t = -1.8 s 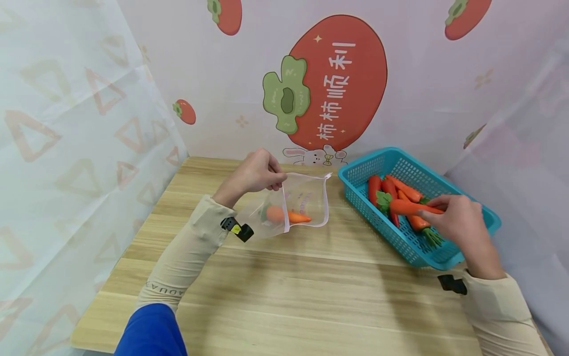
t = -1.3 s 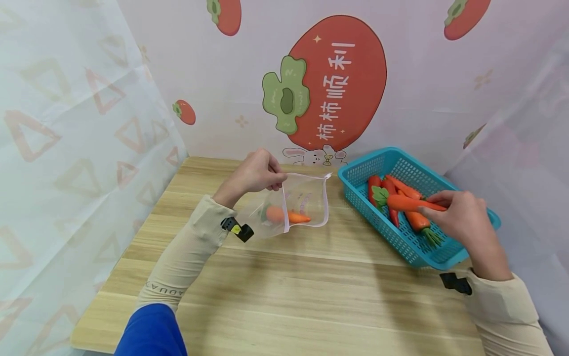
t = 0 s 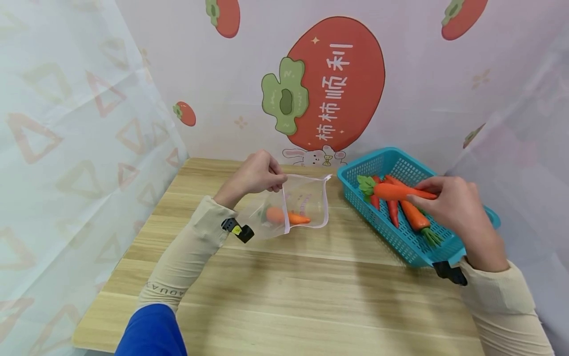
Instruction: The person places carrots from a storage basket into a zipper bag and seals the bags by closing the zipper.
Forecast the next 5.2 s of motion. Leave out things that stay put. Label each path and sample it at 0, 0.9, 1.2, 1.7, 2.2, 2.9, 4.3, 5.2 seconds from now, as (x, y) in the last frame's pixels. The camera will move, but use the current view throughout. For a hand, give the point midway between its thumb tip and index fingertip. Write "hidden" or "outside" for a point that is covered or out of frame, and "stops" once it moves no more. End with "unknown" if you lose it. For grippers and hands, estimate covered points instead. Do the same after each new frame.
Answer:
orange carrot with green leaves: (395, 193) (376, 194) (369, 195) (360, 199) (345, 197) (323, 195) (307, 200) (295, 201)
right hand: (414, 196) (393, 195) (388, 198) (377, 199) (362, 199) (340, 196) (320, 200) (304, 200)

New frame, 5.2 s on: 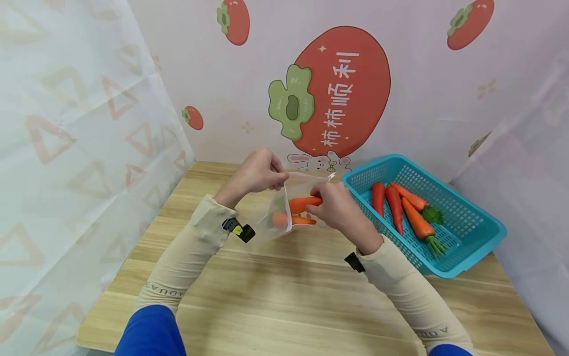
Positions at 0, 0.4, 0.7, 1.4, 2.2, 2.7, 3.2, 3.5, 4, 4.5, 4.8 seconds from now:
right hand: (309, 204) (303, 203) (304, 200) (337, 197) (386, 192) (400, 191) (404, 191) (405, 197) (404, 206) (403, 211) (401, 215)

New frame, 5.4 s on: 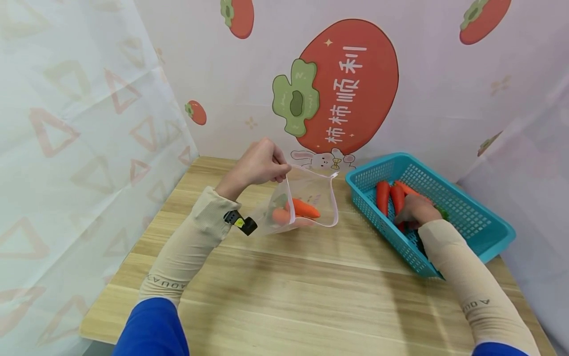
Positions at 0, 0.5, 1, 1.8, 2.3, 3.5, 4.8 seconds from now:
long red leafless carrot: (399, 205) (403, 204) (409, 200) (410, 195) (410, 195) (404, 192) (379, 198)
right hand: (402, 222) (410, 216) (422, 208) (429, 192) (434, 192) (428, 192) (406, 196)

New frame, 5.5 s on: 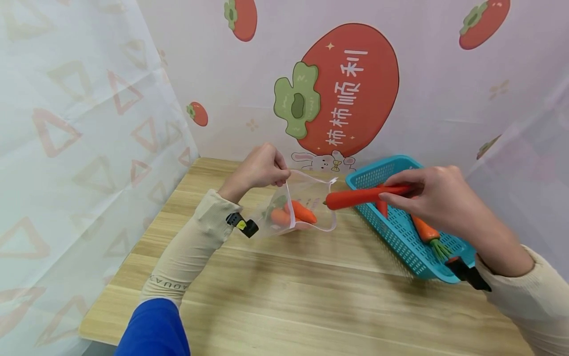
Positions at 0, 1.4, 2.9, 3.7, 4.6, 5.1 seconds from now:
long red leafless carrot: (365, 196) (323, 194) (299, 210) (275, 225) stops
right hand: (386, 198) (339, 193) (310, 206) (320, 206) (388, 196) (409, 193)

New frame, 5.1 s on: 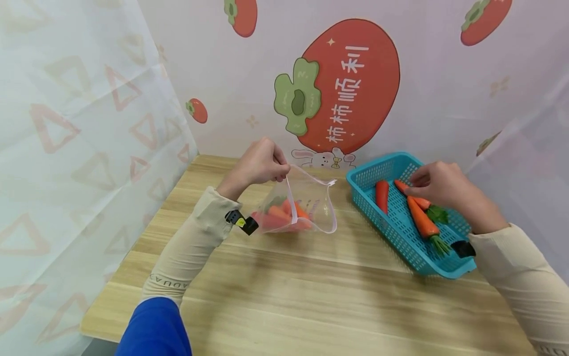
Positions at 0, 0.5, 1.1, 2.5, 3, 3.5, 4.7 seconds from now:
long red leafless carrot: (381, 196) (381, 196) (381, 196) (381, 196) (386, 197) (392, 196) (405, 193)
right hand: (410, 190) (413, 192) (397, 201) (391, 214) (395, 216) (408, 207) (418, 190)

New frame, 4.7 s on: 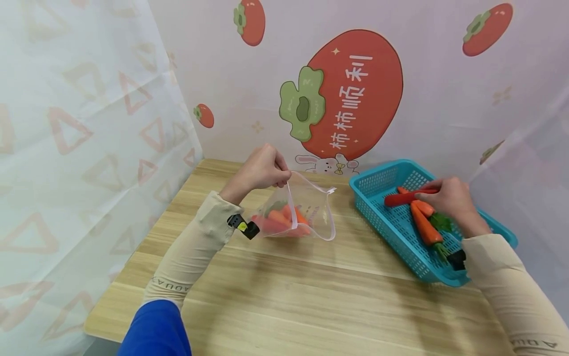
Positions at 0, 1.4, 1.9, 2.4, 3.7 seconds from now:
long red leafless carrot: (407, 198) (406, 196) (396, 200) (390, 206) (370, 207)
right hand: (421, 196) (422, 194) (414, 199) (411, 205) (392, 206)

